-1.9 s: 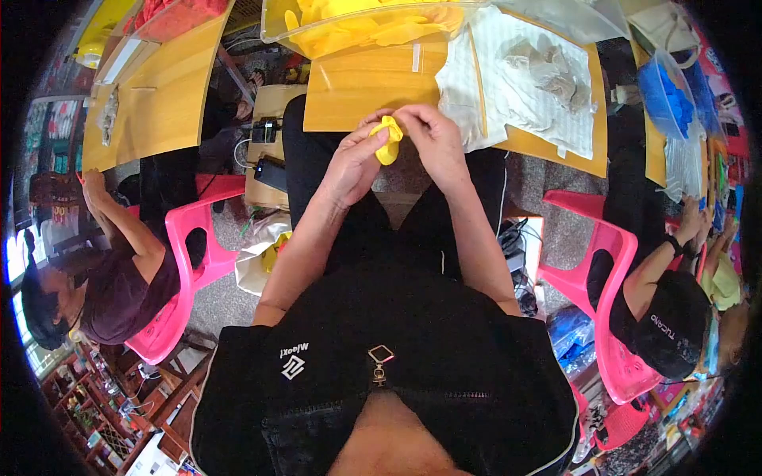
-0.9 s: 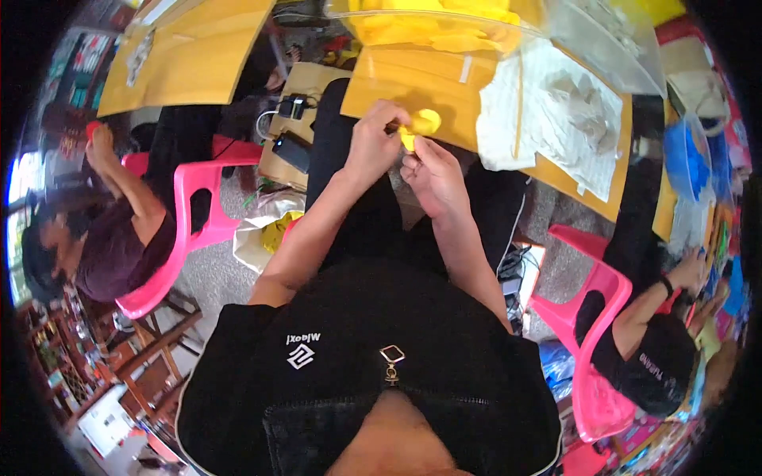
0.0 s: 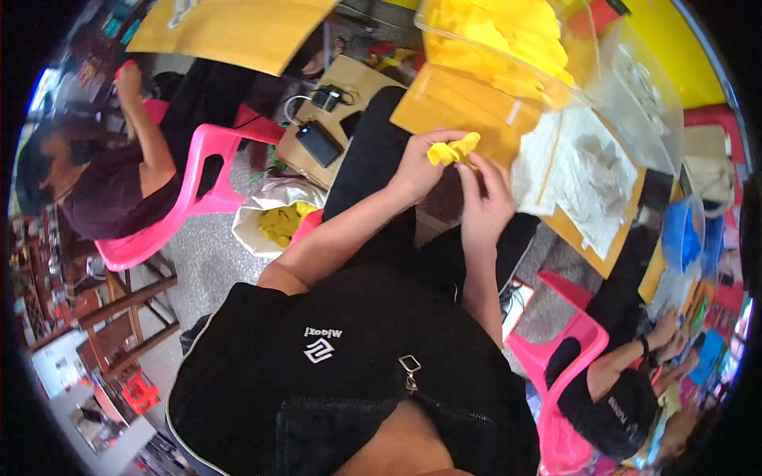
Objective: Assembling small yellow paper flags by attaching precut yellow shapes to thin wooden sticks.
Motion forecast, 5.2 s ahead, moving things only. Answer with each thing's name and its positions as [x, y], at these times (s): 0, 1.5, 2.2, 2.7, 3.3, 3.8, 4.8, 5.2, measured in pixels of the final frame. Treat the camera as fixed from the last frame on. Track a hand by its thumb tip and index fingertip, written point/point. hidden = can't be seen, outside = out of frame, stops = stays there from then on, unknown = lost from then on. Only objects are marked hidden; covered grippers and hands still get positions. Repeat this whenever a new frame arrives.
yellow precut shape: [452, 149] [464, 158] [477, 167] [475, 176] [471, 187] [461, 187] [508, 177] [478, 167]
left hand: [458, 152]/[469, 139] [452, 140]/[458, 142] [460, 149]/[468, 149] [467, 179]/[470, 167] [463, 185]/[463, 179] [456, 180]/[455, 172] [456, 155]/[466, 160] [471, 168]/[474, 163]
right hand: [466, 168]/[475, 158] [479, 174]/[480, 171] [477, 173]/[479, 168] [472, 179]/[472, 173] [469, 189]/[468, 177] [473, 173]/[468, 169] [526, 172]/[516, 167] [500, 170]/[498, 164]

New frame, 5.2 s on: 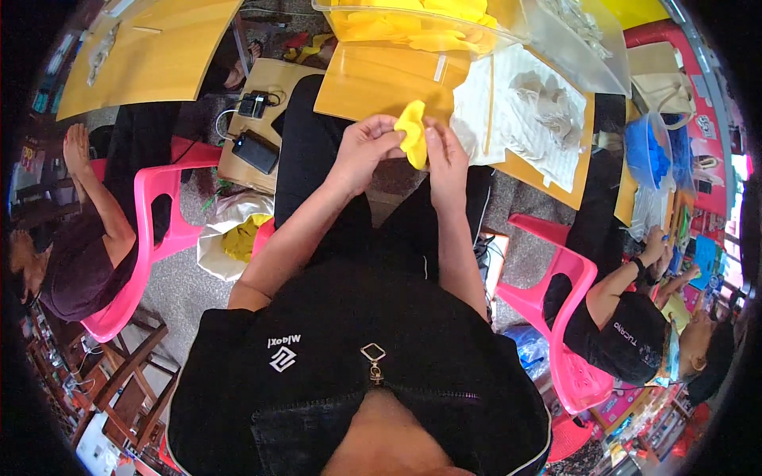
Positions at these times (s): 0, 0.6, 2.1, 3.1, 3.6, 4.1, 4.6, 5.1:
yellow precut shape: [412, 132] [402, 133] [367, 110] [382, 119] [374, 139] [359, 169] [338, 171] [351, 157]
thin wooden stick: [492, 102] [492, 102] [508, 112] [404, 164] [404, 173] [393, 201] [364, 226] [370, 230]
left hand: [404, 135]/[407, 128] [381, 129]/[383, 127] [355, 107]/[368, 95] [362, 101]/[383, 93] [369, 125]/[374, 133] [360, 154]/[359, 164] [318, 151]/[337, 150] [327, 142]/[346, 137]
right hand: [435, 129]/[432, 123] [421, 148]/[423, 146] [500, 126]/[506, 121] [427, 186]/[428, 174] [417, 186]/[413, 182] [413, 194]/[406, 191] [384, 202]/[377, 202] [388, 193]/[380, 213]

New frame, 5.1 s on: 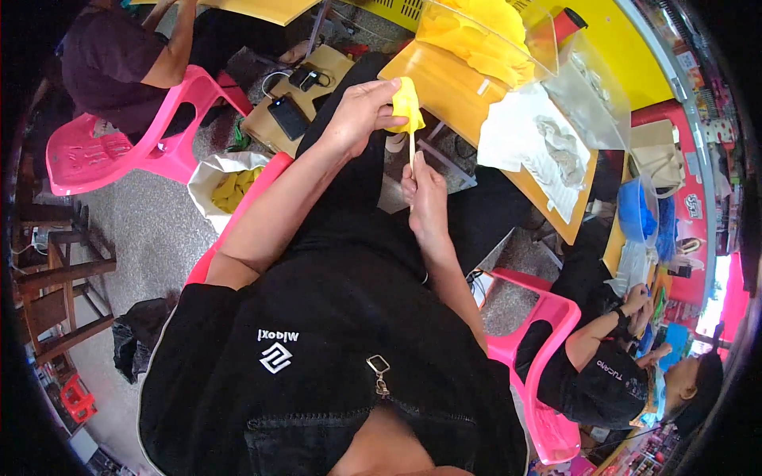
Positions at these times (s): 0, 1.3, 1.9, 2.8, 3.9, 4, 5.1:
yellow precut shape: [406, 106] [414, 115] [404, 120] [406, 116] [416, 121] [414, 121] [396, 127]
thin wooden stick: [412, 151] [426, 150] [426, 153] [421, 153] [434, 152] [432, 152] [415, 159]
left hand: [395, 81]/[407, 90] [412, 90]/[418, 98] [414, 99]/[417, 103] [398, 89]/[411, 96] [414, 128]/[417, 129] [416, 119]/[418, 125] [404, 116]/[404, 119]
right hand: [420, 156]/[406, 174] [431, 159]/[422, 176] [434, 163]/[428, 185] [428, 162]/[420, 181] [437, 161]/[426, 169] [436, 162]/[426, 170] [420, 169]/[414, 180]

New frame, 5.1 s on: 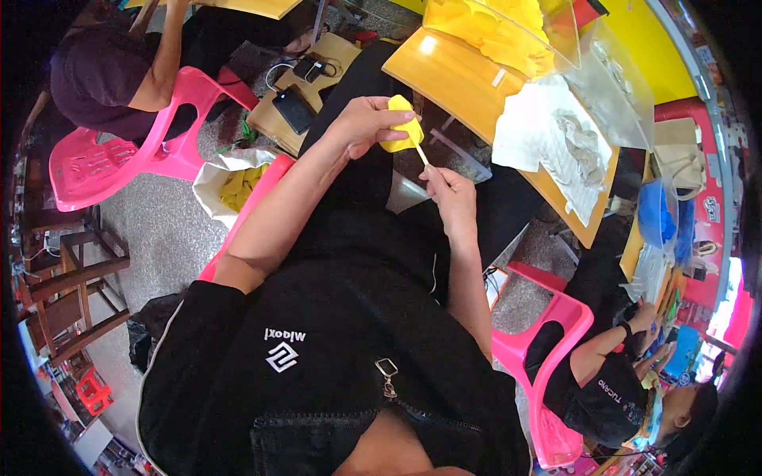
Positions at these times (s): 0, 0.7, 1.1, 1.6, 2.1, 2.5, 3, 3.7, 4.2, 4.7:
yellow precut shape: [402, 125] [412, 121] [411, 106] [407, 120] [406, 125] [401, 132] [397, 134] [390, 128] [395, 131] [390, 118]
left hand: [410, 113]/[411, 116] [400, 96]/[416, 104] [393, 83]/[409, 88] [405, 100]/[411, 111] [409, 109]/[413, 114] [405, 115]/[407, 121] [407, 126]/[405, 127] [390, 102]/[399, 113] [402, 114]/[407, 123] [383, 96]/[395, 103]
right hand: [430, 169]/[423, 180] [432, 163]/[425, 175] [430, 164]/[419, 176] [430, 166]/[421, 179] [429, 165]/[420, 178] [437, 173]/[430, 181] [428, 171]/[423, 179] [427, 168]/[423, 179] [420, 166]/[413, 177] [418, 160]/[410, 171]

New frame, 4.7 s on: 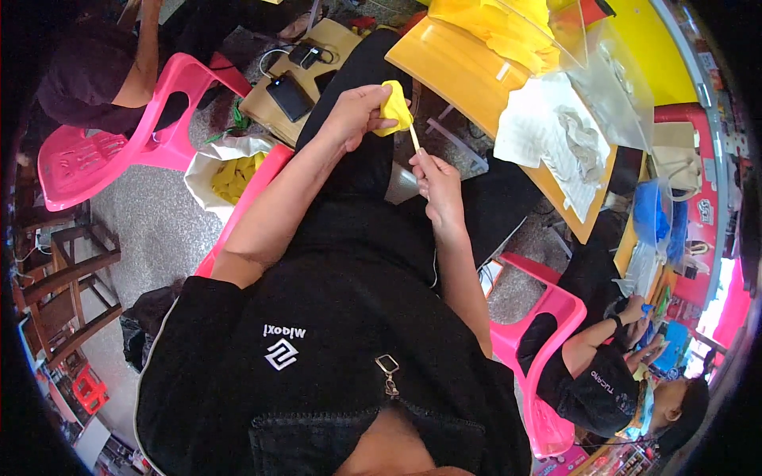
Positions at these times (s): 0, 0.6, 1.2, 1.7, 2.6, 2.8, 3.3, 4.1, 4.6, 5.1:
yellow precut shape: [394, 108] [384, 106] [385, 110] [391, 120] [425, 113] [421, 119] [430, 129] [419, 139] [407, 143] [404, 131]
thin wooden stick: [416, 142] [434, 145] [529, 128] stops
crinkled clear plastic film: hidden hidden hidden [570, 132] [448, 132] [444, 144] [448, 154] [458, 145] [450, 144] [448, 130]
left hand: [388, 86]/[399, 93] [377, 83]/[385, 93] [382, 103]/[388, 104] [392, 114]/[398, 116] [451, 110]/[450, 109] [452, 113]/[451, 118] [456, 144]/[461, 138] [449, 119]/[459, 126] [438, 115]/[445, 128] [433, 100]/[442, 114]
right hand: [422, 152]/[413, 163] [463, 178]/[453, 179] [584, 117]/[590, 114] [569, 138]/[574, 130] [492, 120]/[478, 109] [490, 126]/[477, 120] [473, 143]/[474, 136] [496, 139]/[494, 124] [494, 134]/[491, 120] [450, 156]/[445, 158]

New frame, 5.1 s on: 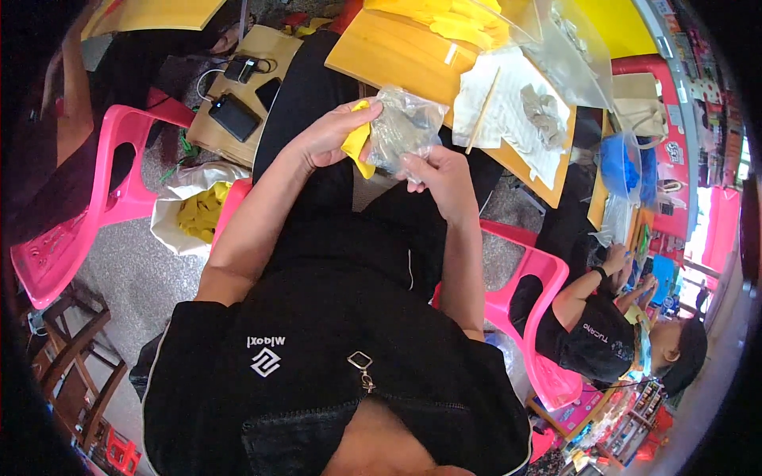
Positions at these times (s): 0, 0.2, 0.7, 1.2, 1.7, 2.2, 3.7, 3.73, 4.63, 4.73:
yellow precut shape: [357, 142] [360, 142] [360, 143] [358, 155] [366, 141] [358, 114] [373, 133] stops
crinkled clear plastic film: [402, 131] [404, 132] [405, 136] [405, 144] [380, 116] [398, 130] [414, 149] [414, 149] [402, 163] [400, 165]
left hand: [382, 104]/[394, 115] [382, 107]/[394, 119] [387, 112]/[396, 122] [391, 133]/[400, 130] [375, 109]/[389, 108] [383, 83]/[389, 89] [370, 121]/[382, 120] [370, 122]/[383, 120] [376, 123]/[385, 122] [377, 124]/[385, 123]
right hand: [409, 157]/[404, 159] [409, 153]/[402, 156] [410, 141]/[409, 129] [425, 134]/[419, 125] [378, 157]/[385, 128] [408, 141]/[401, 120] [418, 149]/[418, 133] [417, 149]/[419, 133] [398, 160]/[393, 150] [397, 162]/[389, 154]

